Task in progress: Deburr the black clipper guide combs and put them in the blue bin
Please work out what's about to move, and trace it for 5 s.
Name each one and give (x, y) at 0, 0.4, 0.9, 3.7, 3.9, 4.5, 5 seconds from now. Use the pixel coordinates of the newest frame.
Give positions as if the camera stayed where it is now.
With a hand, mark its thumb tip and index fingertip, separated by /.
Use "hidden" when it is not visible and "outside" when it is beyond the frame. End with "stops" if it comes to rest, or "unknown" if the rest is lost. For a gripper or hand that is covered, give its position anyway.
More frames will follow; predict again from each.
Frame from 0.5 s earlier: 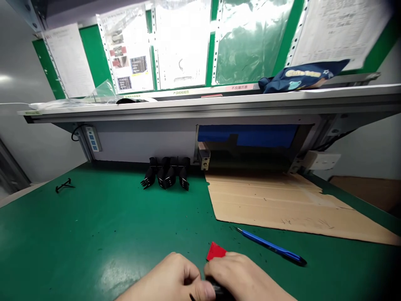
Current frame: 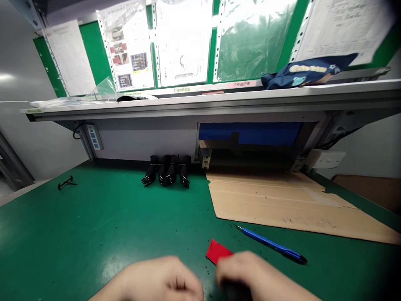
blue utility knife: (273, 245) (273, 245) (273, 245) (273, 245) (247, 232) (233, 236) (263, 242)
black ribbed guide comb: (221, 260) (223, 243) (205, 272) hidden hidden hidden hidden
black ribbed guide comb: hidden (192, 197) (193, 196) (188, 239) (178, 231) (194, 252) (199, 275)
long curved black guide comb: hidden (207, 272) (164, 255) hidden (212, 286) stops
black plastic sprue: hidden (201, 226) (186, 219) hidden hidden hidden hidden
left hand: (203, 292)/(183, 292) (194, 234)/(189, 247) (173, 211)/(167, 225) (187, 234)/(201, 231) (178, 220)/(186, 218) (198, 241)/(203, 264) (205, 259)/(214, 285)

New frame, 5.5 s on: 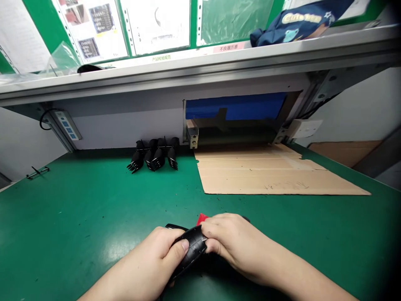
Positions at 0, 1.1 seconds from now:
black ribbed guide comb: (188, 251) (181, 234)
left hand: (187, 236)/(190, 253) (183, 224)/(190, 232)
right hand: (203, 239)/(214, 246) (195, 229)/(205, 236)

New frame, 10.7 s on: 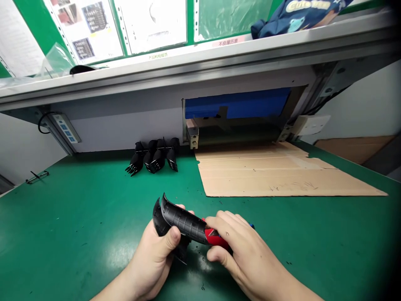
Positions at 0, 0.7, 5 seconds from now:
blue utility knife: (249, 227) (263, 232) (202, 151)
black ribbed guide comb: (162, 222) (160, 230) hidden
long curved black guide comb: (185, 222) (190, 241) hidden
left hand: (177, 222)/(179, 207) (184, 248)/(182, 222) unknown
right hand: (211, 254)/(206, 229) (212, 254)/(224, 258) (174, 151)/(180, 154)

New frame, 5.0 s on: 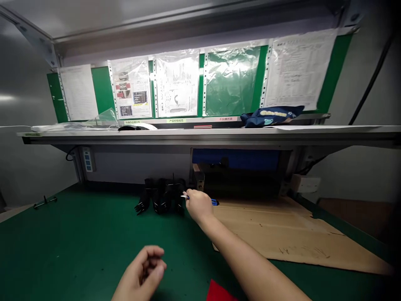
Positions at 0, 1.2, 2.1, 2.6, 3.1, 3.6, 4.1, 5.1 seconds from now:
blue utility knife: (209, 201) (252, 275) stops
red square pad: (219, 293) (219, 281) (209, 300) (219, 286) outside stops
black plastic sprue: hidden (172, 278) (180, 296) (181, 298) outside hidden hidden (205, 279)
black ribbed guide comb: hidden (187, 233) (201, 251) (207, 259) outside outside hidden hidden
black ribbed guide comb: hidden hidden hidden hidden (198, 266) hidden hidden (185, 251)
right hand: (184, 196)/(188, 199) (219, 293)/(211, 268) outside/(202, 277) (229, 293)/(210, 283) (241, 282)/(229, 267) outside unknown

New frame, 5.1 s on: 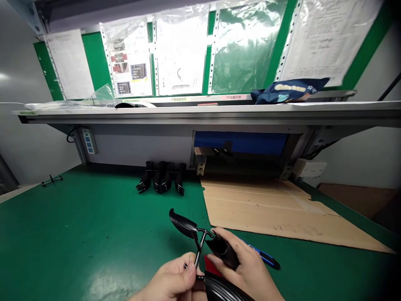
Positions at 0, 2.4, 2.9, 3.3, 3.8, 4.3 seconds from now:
blue utility knife: (260, 254) hidden hidden hidden (228, 238) (229, 229)
black plastic sprue: (200, 247) (145, 219) hidden hidden hidden hidden
long curved black guide comb: (226, 289) hidden hidden hidden (199, 280) (199, 280)
black ribbed guide comb: (183, 223) hidden hidden (173, 235) (162, 242) (163, 240)
black ribbed guide comb: (222, 250) hidden hidden hidden (172, 252) (180, 239)
left hand: (194, 259)/(192, 269) (148, 198)/(156, 216) (175, 237)/(175, 211) (177, 245)/(184, 231) (164, 221)/(164, 213) (166, 218)/(170, 226)

